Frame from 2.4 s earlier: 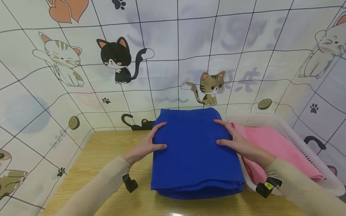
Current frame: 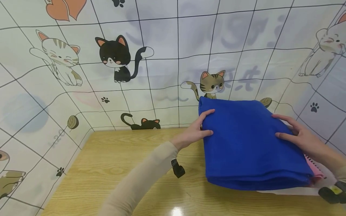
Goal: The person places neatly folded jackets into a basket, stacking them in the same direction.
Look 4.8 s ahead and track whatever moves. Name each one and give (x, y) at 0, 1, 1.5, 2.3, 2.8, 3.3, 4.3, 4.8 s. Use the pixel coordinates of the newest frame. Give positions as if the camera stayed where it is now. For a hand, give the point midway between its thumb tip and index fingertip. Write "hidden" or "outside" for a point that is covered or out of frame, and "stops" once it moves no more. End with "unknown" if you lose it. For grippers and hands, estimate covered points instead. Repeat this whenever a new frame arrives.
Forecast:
folded blue jacket: (249, 143) (272, 142) (276, 148) (277, 147) (276, 147) stops
left hand: (217, 121) (239, 124) (243, 133) (245, 136) (243, 136) (244, 137) (240, 140) (220, 140)
right hand: (277, 123) (301, 120) (299, 125) (302, 133) (300, 136) (299, 134) unknown

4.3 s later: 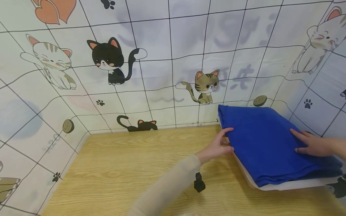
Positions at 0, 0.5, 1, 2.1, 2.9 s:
left hand: (236, 139) (215, 139) (190, 145) (170, 146) (164, 134)

